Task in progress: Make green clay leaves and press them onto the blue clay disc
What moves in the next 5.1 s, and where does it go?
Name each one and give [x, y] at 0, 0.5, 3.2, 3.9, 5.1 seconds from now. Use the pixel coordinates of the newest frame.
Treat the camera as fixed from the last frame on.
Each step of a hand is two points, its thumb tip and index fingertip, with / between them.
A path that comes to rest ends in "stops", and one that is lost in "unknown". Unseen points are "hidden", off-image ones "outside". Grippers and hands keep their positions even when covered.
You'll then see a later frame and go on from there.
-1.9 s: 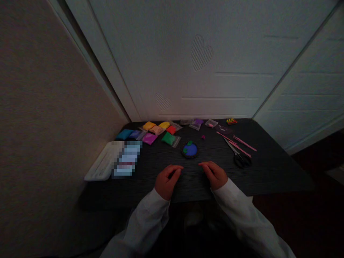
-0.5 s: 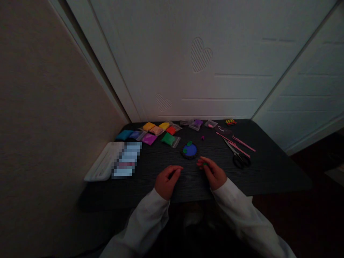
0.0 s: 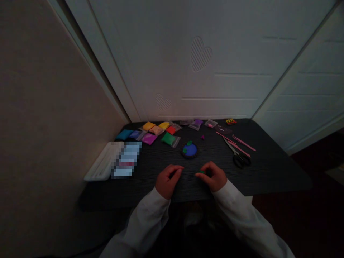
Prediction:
small green clay piece: [203, 172] [201, 168] [193, 178] [193, 175] hidden
left hand: [181, 170]/[184, 169] [180, 169]/[183, 167] [184, 158]/[192, 142] [195, 164]/[199, 146] [181, 156]/[195, 148]
right hand: [197, 174]/[202, 172] [199, 171]/[199, 164] unknown

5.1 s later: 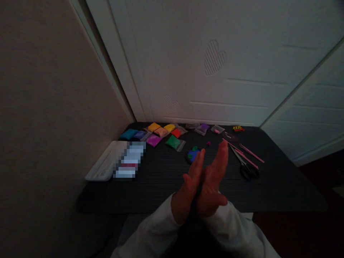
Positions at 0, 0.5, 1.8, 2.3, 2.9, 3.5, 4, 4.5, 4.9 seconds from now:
small green clay piece: hidden [200, 190] [188, 179] [198, 179] [200, 179] [199, 181] [203, 183] [202, 183] hidden
left hand: [190, 165]/[204, 156] [197, 171]/[207, 157] [177, 162]/[189, 150] [198, 183]/[200, 177] [200, 185]/[200, 178] [201, 185]/[202, 183] [186, 173]/[186, 169] [178, 167]/[179, 163] [176, 166]/[176, 162]
right hand: [212, 182]/[231, 147] [221, 184]/[233, 146] [193, 184]/[191, 179] [202, 184]/[200, 179] [204, 184]/[202, 181] [203, 186]/[200, 181] [206, 180]/[205, 175] [195, 163]/[194, 156] [185, 167]/[183, 161]

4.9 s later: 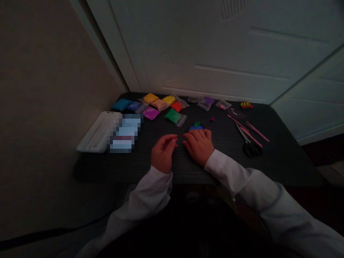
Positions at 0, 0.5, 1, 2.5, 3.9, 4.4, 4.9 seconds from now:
right hand: [185, 142]/[183, 136] [195, 136]/[193, 130] [186, 142]/[187, 136] [190, 138]/[193, 131] [189, 141]/[192, 136] [198, 133]/[199, 132] [191, 138]/[194, 135]

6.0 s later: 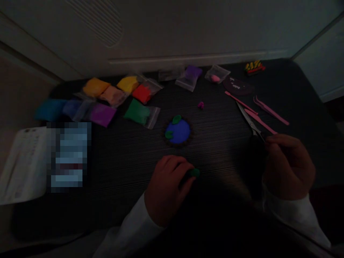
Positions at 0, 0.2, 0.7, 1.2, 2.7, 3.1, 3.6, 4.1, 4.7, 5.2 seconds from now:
small green clay piece: [194, 173] [195, 173] [193, 169] [186, 164] [187, 162] [186, 163] [186, 166] [185, 167] [185, 165] [191, 168]
left hand: [193, 177]/[195, 168] [193, 179]/[195, 168] [183, 187]/[193, 172] [184, 173]/[187, 167] [180, 169]/[183, 165] [182, 169]/[184, 164] [186, 173]/[187, 167] [179, 168]/[179, 160] [183, 172]/[180, 156] [188, 173]/[192, 162]
right hand: [273, 146]/[268, 141] [271, 149]/[268, 142] [196, 178]/[194, 176] [191, 171]/[191, 169] [189, 172]/[189, 168] [192, 170]/[191, 166] [192, 172]/[188, 168] [192, 175]/[185, 167] [192, 172]/[188, 167] [216, 158]/[209, 149]

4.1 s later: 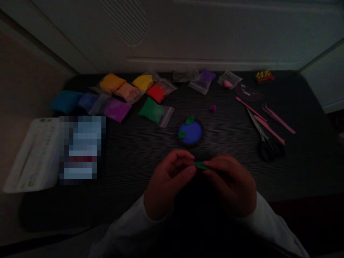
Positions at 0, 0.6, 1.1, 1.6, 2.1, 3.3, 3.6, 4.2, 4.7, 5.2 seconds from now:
flat pink sculpting knife: [270, 130] [270, 130] [270, 130] [270, 130] [270, 130] [270, 130] [270, 130] [270, 130] [267, 126] [289, 127]
left hand: [195, 167]/[194, 159] [197, 171]/[194, 156] [200, 173]/[204, 162] [190, 180]/[196, 163] [194, 182]/[198, 167] [201, 189]/[203, 163] [203, 191]/[206, 163] [208, 190]/[211, 163] [208, 189]/[209, 161] [209, 190]/[207, 160]
right hand: [206, 174]/[202, 166] [206, 171]/[203, 166] [228, 160]/[222, 151] [209, 186]/[201, 164] [210, 184]/[202, 163] [221, 174]/[215, 157] [222, 173]/[215, 157] [232, 167]/[227, 152] [269, 130]/[267, 127] [284, 134]/[285, 128]

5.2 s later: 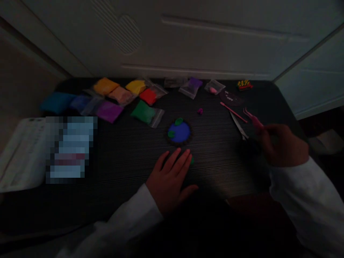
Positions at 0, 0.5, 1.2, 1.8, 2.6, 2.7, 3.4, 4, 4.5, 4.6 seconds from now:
flat pink sculpting knife: [262, 127] [202, 156] [201, 156] [200, 157] [204, 161] [205, 161] [204, 160] [206, 160] [210, 158] [206, 156]
left hand: [195, 185]/[194, 157] [186, 182]/[186, 159] [186, 182]/[188, 160] [188, 178]/[188, 156] [187, 181]/[193, 165] [187, 182]/[193, 165] [187, 182]/[193, 165] [187, 183]/[194, 166] [188, 183]/[197, 166] [189, 183]/[197, 166]
right hand: [259, 133]/[260, 128] [209, 159]/[203, 154] [206, 160]/[203, 154] [206, 160]/[202, 155] [212, 167]/[207, 160] [212, 167]/[207, 161] [211, 166]/[206, 159] [212, 166]/[207, 159] [216, 163]/[212, 156] [213, 161]/[209, 154]

